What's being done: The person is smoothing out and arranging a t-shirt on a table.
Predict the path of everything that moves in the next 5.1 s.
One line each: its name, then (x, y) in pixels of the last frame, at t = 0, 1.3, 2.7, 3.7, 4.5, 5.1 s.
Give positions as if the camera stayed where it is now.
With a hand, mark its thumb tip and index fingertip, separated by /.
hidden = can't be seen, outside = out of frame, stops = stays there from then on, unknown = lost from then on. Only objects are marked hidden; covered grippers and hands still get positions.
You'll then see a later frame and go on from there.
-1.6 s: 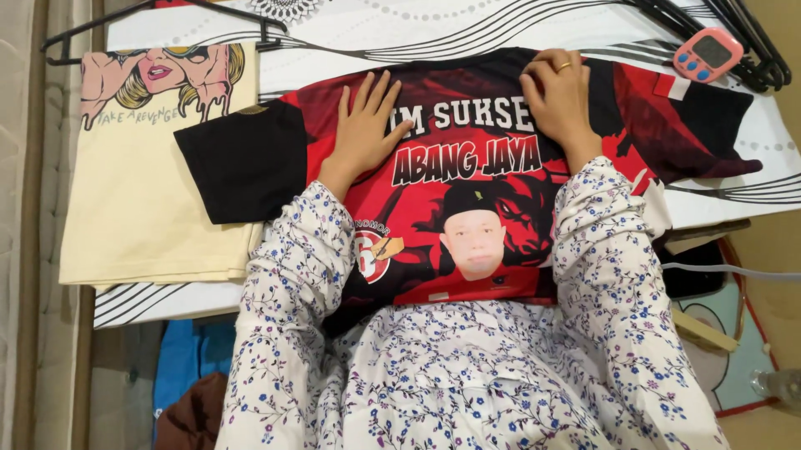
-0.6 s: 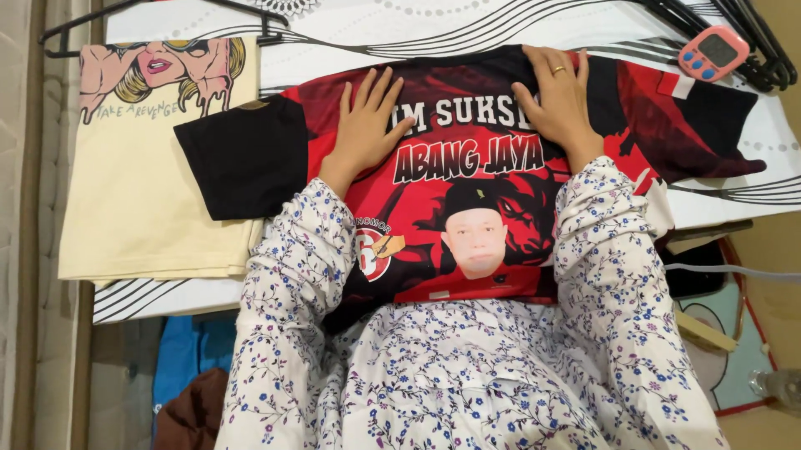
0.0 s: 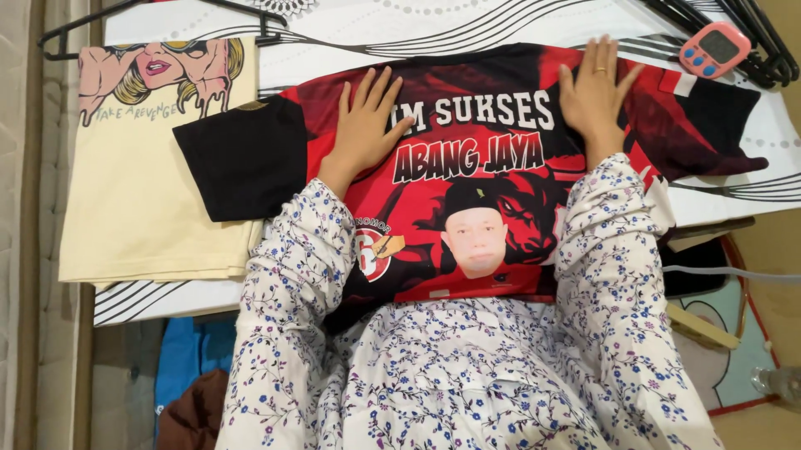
left hand: (411, 120)/(398, 78) (411, 119)/(397, 78) (391, 102)/(361, 63) (417, 124)/(396, 77) stops
right hand: (558, 67)/(592, 36) (550, 70)/(575, 39) (530, 79)/(553, 42) (478, 114)/(492, 58) (494, 95)/(494, 88) (500, 97)/(517, 48)

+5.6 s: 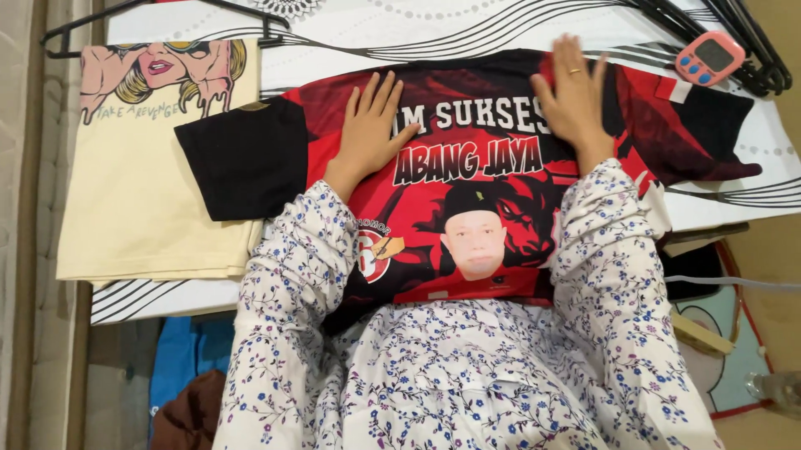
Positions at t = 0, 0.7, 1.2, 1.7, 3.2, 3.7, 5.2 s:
right hand: (535, 77)/(559, 38) (528, 78)/(543, 42) (543, 72)/(570, 41) (521, 83)/(536, 47) (537, 76)/(565, 42) (523, 82)/(543, 46) (511, 96)/(545, 41)

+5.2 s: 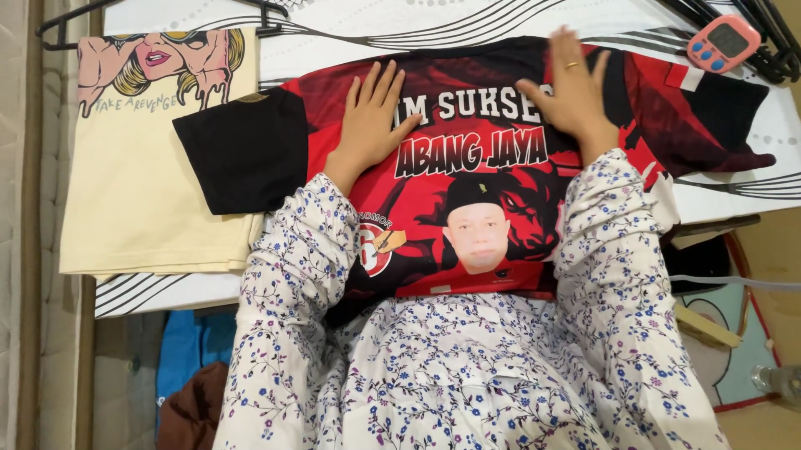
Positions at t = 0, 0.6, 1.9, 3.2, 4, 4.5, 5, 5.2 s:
right hand: (517, 88)/(553, 30) (483, 111)/(479, 87) (516, 87)/(512, 77) (516, 86)/(511, 59) (511, 88)/(515, 56) (508, 90)/(517, 47) (529, 78)/(554, 37) (529, 80)/(553, 38)

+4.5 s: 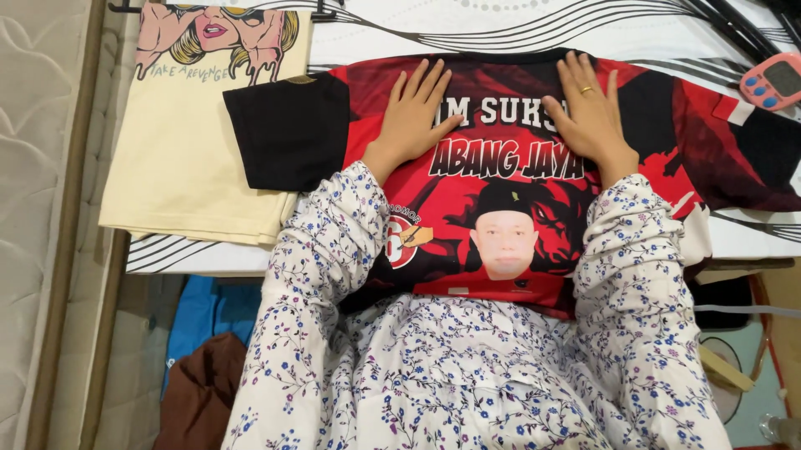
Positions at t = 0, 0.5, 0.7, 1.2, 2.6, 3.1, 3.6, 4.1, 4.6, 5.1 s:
right hand: (545, 101)/(560, 60) (567, 92)/(598, 55) (566, 94)/(597, 56) (565, 96)/(595, 59) (570, 93)/(581, 62) (567, 92)/(587, 56) (584, 87)/(614, 55) (559, 96)/(571, 63) (574, 91)/(597, 61) (573, 90)/(596, 59)

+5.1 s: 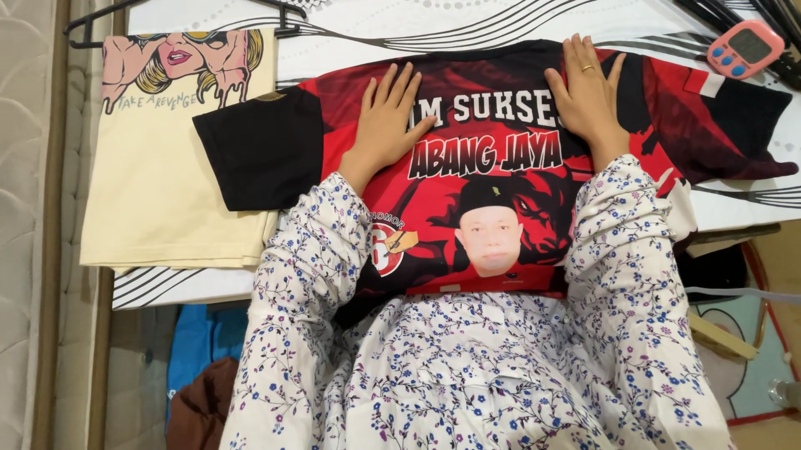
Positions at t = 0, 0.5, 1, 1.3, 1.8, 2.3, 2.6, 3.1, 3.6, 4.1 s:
right hand: (549, 72)/(569, 38) (547, 74)/(566, 39) (543, 77)/(558, 42) (544, 76)/(559, 41) (538, 79)/(555, 39) (561, 67)/(585, 35) (540, 76)/(550, 39) (553, 70)/(568, 32) (542, 79)/(563, 38) (527, 90)/(545, 44)

